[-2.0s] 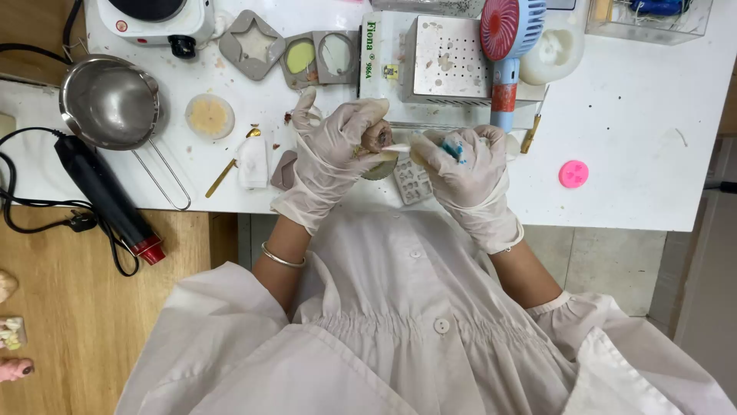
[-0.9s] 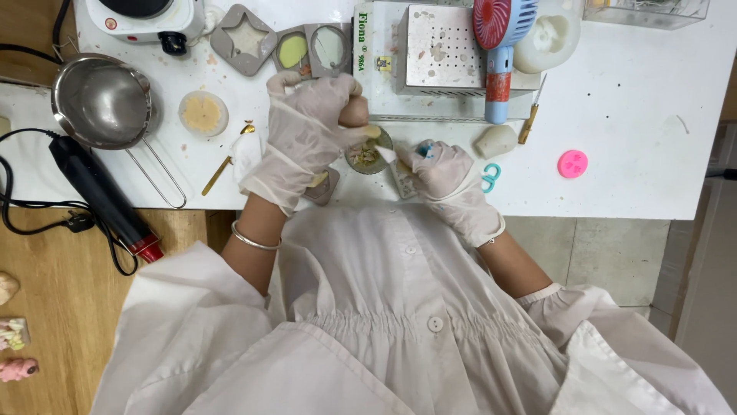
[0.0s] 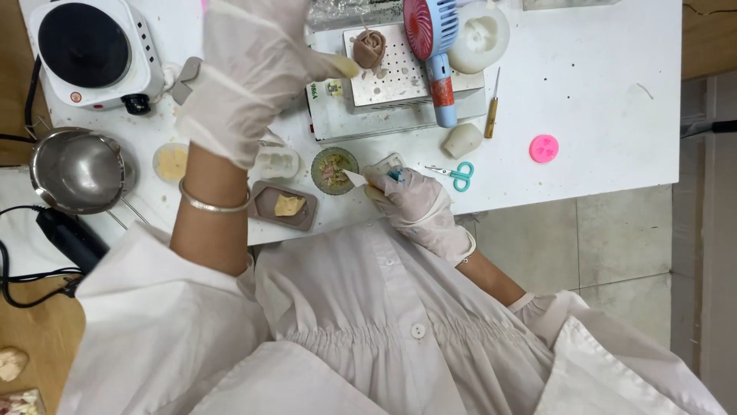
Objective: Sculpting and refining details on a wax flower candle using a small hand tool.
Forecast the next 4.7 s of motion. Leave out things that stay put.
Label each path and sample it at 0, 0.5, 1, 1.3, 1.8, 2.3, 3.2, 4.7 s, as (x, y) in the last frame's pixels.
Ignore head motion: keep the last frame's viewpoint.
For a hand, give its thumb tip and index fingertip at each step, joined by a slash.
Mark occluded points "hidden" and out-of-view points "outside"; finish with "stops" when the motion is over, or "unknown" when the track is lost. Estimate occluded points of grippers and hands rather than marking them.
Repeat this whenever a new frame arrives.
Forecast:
brown wax rose candle: (368, 50) (363, 50) (314, 58) (326, 100) (322, 115) (321, 121) (318, 125) (314, 127)
yellow-handled carving knife with white blade: (370, 188) (358, 185) (374, 182) (368, 131) (354, 151) (340, 145) (335, 149) (331, 151)
left hand: (345, 80)/outside (387, 73)/(367, 19) (283, 36)/(316, 21) (290, 65)/(329, 61) (287, 94)/(320, 85) (296, 94)/(320, 95) (299, 91)/(319, 99) (300, 94)/(322, 101)
right hand: (370, 191)/(364, 171) (365, 192)/(353, 168) (370, 189)/(366, 160) (366, 152)/(371, 110) (349, 155)/(345, 119) (350, 161)/(339, 124) (349, 164)/(336, 132) (348, 165)/(329, 141)

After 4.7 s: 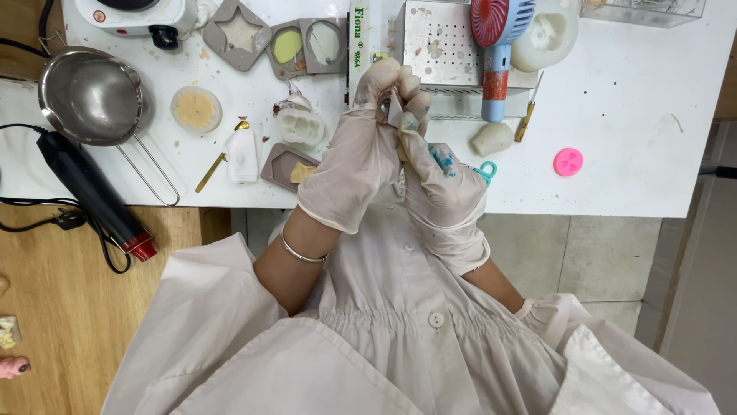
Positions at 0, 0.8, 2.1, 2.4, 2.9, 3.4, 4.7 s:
brown wax rose candle: (386, 106) (385, 99) (387, 112) (392, 116) (391, 116) (391, 116) (386, 124)
yellow-handled carving knife with white blade: (400, 134) (414, 149) (413, 142) (421, 139) (422, 138) (421, 136) (415, 143)
left hand: (382, 68)/(400, 80) (360, 51)/(391, 67) (370, 82)/(381, 83) (369, 89)/(381, 84) (371, 88)/(383, 97) (365, 92)/(383, 88) (365, 98)/(377, 102)
right hand: (410, 152)/(404, 124) (408, 160)/(419, 135) (411, 154)/(415, 127) (417, 147)/(425, 121) (416, 146)/(423, 120) (418, 146)/(424, 118) (408, 150)/(414, 127)

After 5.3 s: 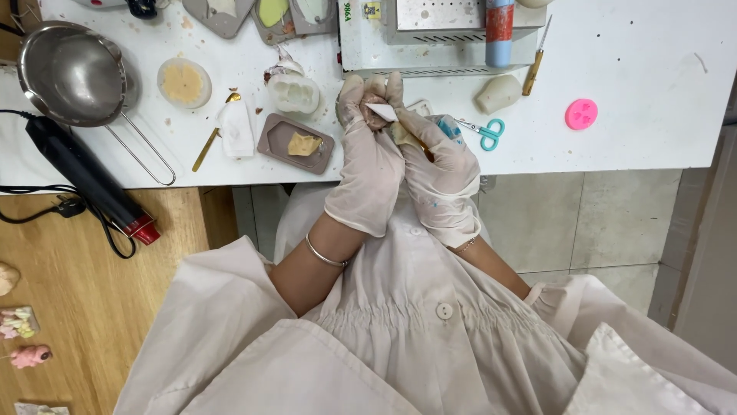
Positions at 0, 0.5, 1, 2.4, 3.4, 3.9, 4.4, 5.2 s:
brown wax rose candle: (375, 112) (373, 114) (377, 114) (383, 116) stops
yellow-handled carving knife with white blade: (404, 128) (402, 132) (406, 134) (411, 135) (418, 130) (419, 133) (420, 134) (462, 121)
left hand: (351, 87)/(361, 86) (351, 92)/(363, 98) (355, 88)/(369, 96) (362, 88)/(379, 97) (365, 89)/(379, 94) (368, 90)/(382, 98) (367, 90)/(383, 100) (361, 81)/(383, 84)
right hand: (398, 134)/(402, 108) (393, 138)/(400, 114) (397, 138)/(403, 116) (403, 139)/(410, 117) (410, 133)/(417, 113) (410, 137)/(418, 115) (410, 135)/(419, 115) (448, 122)/(461, 98)

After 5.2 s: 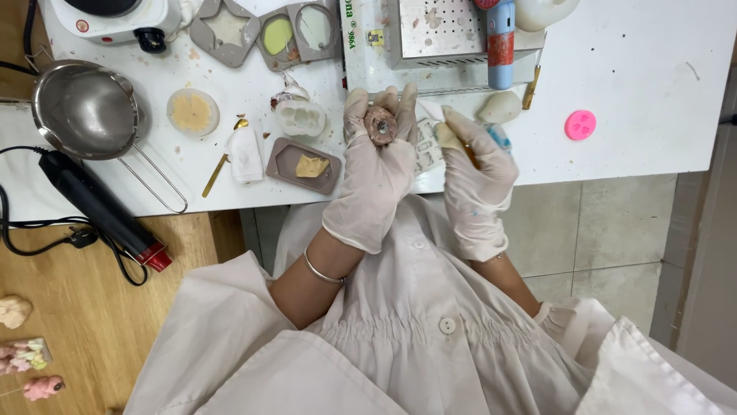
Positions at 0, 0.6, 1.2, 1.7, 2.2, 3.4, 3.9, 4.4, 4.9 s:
brown wax rose candle: (380, 124) (378, 125) (383, 131) (384, 131) (388, 132) (394, 147) (389, 145) (363, 132) (365, 133)
yellow-handled carving knife with white blade: (453, 130) (419, 138) (418, 147) (419, 144) (420, 147) (423, 148) (426, 147) (403, 146) (401, 144)
left hand: (354, 94)/(375, 97) (357, 91)/(377, 100) (371, 98)/(379, 105) (372, 99)/(378, 100) (372, 100)/(388, 106) (389, 111)/(393, 135) (379, 110)/(391, 123) (336, 99)/(362, 106) (350, 99)/(363, 106)
right hand: (439, 131)/(450, 108) (415, 139)/(418, 126) (410, 151)/(416, 136) (418, 147)/(419, 133) (419, 149)/(422, 139) (437, 143)/(408, 127) (435, 142)/(426, 137) (407, 163)/(398, 133) (405, 162)/(398, 133)

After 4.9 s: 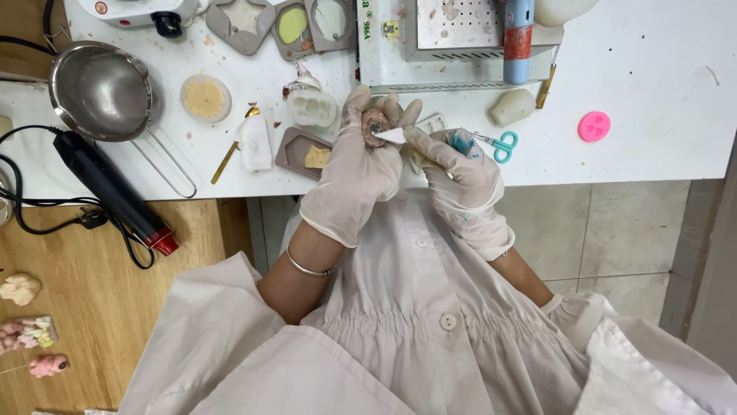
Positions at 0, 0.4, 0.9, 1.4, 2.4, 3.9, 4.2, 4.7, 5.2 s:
brown wax rose candle: (375, 128) (379, 133) (380, 134) (383, 136) (382, 144) (382, 145) (379, 146) (361, 137) (389, 109)
yellow-handled carving knife with white blade: (413, 139) (417, 138) (420, 142) (419, 134) (420, 147) (415, 137) (415, 137) (420, 130) (417, 106)
left hand: (362, 93)/(375, 100) (367, 102)/(377, 110) (373, 103)/(382, 111) (375, 105)/(385, 110) (376, 111)/(386, 119) (373, 112)/(385, 121) (370, 116)/(391, 124) (346, 110)/(369, 103) (345, 94)/(394, 85)
right hand: (416, 158)/(410, 128) (424, 155)/(414, 126) (424, 159)/(416, 130) (426, 149)/(417, 124) (421, 163)/(414, 133) (420, 150)/(412, 126) (419, 153)/(414, 128) (422, 137)/(416, 127) (387, 121)/(389, 99)

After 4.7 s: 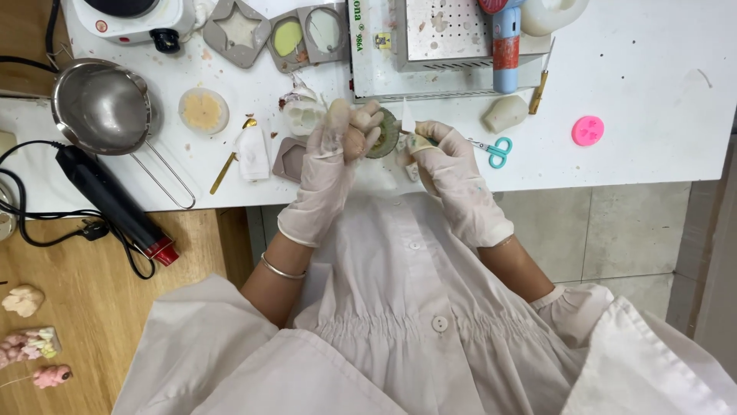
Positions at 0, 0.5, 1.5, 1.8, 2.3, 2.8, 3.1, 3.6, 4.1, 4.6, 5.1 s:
brown wax rose candle: (354, 142) (379, 113) (433, 24) (433, 13) (434, 8) (368, 10) (354, 60) (356, 86) (355, 81) outside outside
yellow-handled carving knife with white blade: (411, 134) (408, 110) (454, 32) (449, 46) (419, 150) (434, 123) (401, 120) (382, 121) (419, 118) (464, 115) (473, 119)
left hand: (337, 116)/(360, 108) (335, 101)/(385, 90) (400, 138)/(389, 94) (398, 73)/(380, 28) (456, 44)/outside outside (319, 18)/(351, 15) (328, 53)/(359, 53) (315, 60)/(354, 50) (449, 27)/outside (414, 41)/outside
right hand: (414, 140)/(408, 130) (378, 126)/(380, 104) (422, 40)/outside (418, 42)/outside (417, 160)/(419, 152) (432, 138)/(436, 116) (399, 131)/(401, 103) (379, 125)/(380, 101) (422, 121)/(417, 114) (469, 118)/(459, 113) (481, 118)/(470, 112)

